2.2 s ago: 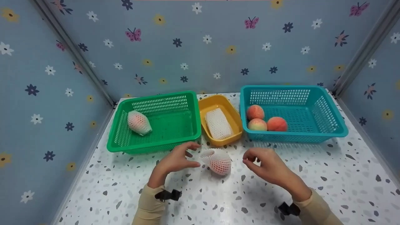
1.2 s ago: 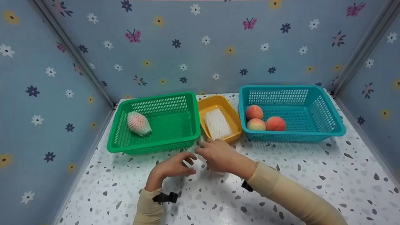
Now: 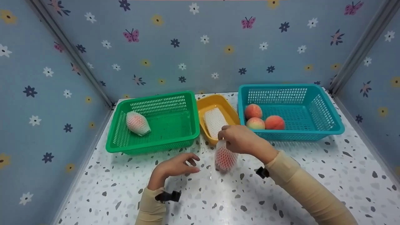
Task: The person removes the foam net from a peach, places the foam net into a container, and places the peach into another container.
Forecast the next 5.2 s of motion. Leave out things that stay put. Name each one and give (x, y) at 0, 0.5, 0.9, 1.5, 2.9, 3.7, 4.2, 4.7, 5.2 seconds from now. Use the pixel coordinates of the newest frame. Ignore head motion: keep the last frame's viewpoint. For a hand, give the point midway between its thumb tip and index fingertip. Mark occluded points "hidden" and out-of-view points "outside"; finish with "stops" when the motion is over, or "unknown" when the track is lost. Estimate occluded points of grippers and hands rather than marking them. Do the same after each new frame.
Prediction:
peach: (226, 161) (230, 158) (232, 156) (232, 150) stops
white foam net: (225, 156) (230, 150) (236, 143) (245, 138) (221, 97) (218, 114) stops
right hand: (219, 138) (224, 132) (231, 127) (240, 122) (223, 91) (218, 107) (218, 115) (217, 119) (216, 121)

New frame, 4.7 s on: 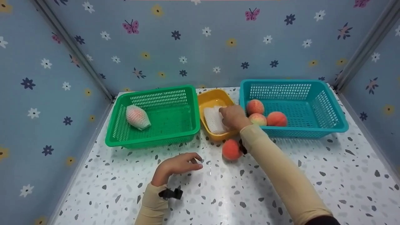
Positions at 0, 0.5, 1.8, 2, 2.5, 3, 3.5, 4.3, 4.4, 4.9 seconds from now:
peach: (231, 150) (231, 150) (231, 150) (231, 150) (231, 150) (233, 144) (232, 145) (233, 149) (235, 148) (247, 139)
white foam net: (219, 113) (220, 112) (222, 111) (227, 115) stops
right hand: (218, 114) (217, 116) (216, 110) (218, 112) (232, 133) (233, 142) (226, 142) (227, 146) (227, 146) (242, 138)

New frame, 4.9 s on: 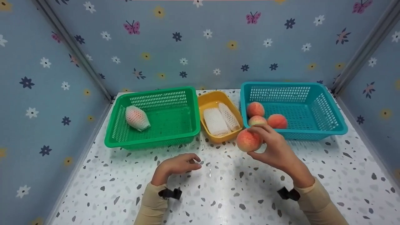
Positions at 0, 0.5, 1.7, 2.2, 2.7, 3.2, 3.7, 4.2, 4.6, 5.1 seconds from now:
peach: (249, 140) (263, 125) (281, 112) (279, 103) (275, 99) (272, 100) (272, 103) (272, 106) (272, 108) (272, 111)
right hand: (243, 140) (259, 124) (276, 108) (274, 98) (270, 95) (268, 94) (268, 97) (268, 99) (268, 101) (269, 105)

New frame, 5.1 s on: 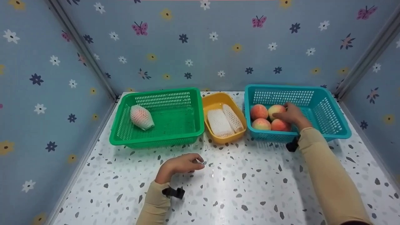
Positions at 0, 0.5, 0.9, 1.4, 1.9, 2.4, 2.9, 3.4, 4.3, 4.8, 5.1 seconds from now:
left hand: (199, 162) (200, 162) (200, 162) (200, 162) (200, 162) (206, 162) (191, 128) (159, 105) (136, 112) (144, 114) (146, 117)
right hand: (273, 108) (274, 105) (277, 95) (278, 121) (269, 142) (258, 148) (243, 162) (241, 166) (245, 168) stops

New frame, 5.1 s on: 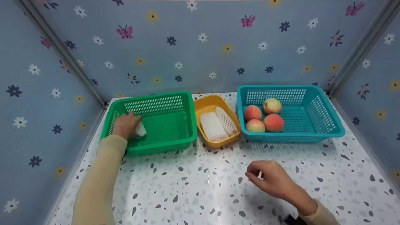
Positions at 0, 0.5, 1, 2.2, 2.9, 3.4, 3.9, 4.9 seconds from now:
peach: (135, 127) (142, 123) (160, 120) (212, 151) (227, 159) stops
white foam net: (138, 128) (146, 124) (164, 121) (214, 151) (227, 157) stops
left hand: (137, 124) (143, 120) (158, 117) (215, 146) (224, 147) (223, 147) (224, 148) (224, 151)
right hand: (241, 173) (241, 173) (244, 172) (244, 170) (246, 168) stops

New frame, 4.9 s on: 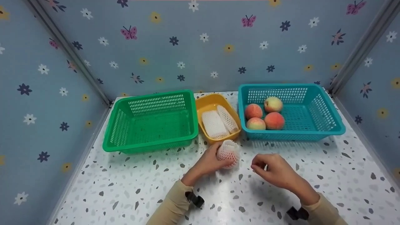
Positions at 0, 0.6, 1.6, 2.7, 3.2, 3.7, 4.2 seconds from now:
peach: (228, 157) (227, 156) (227, 158) (227, 158) (226, 159) (227, 161) (240, 160)
left hand: (225, 148) (224, 149) (207, 142) (209, 146) stops
right hand: (247, 165) (246, 165) (239, 146) (226, 146) (224, 144) (225, 145) (227, 138)

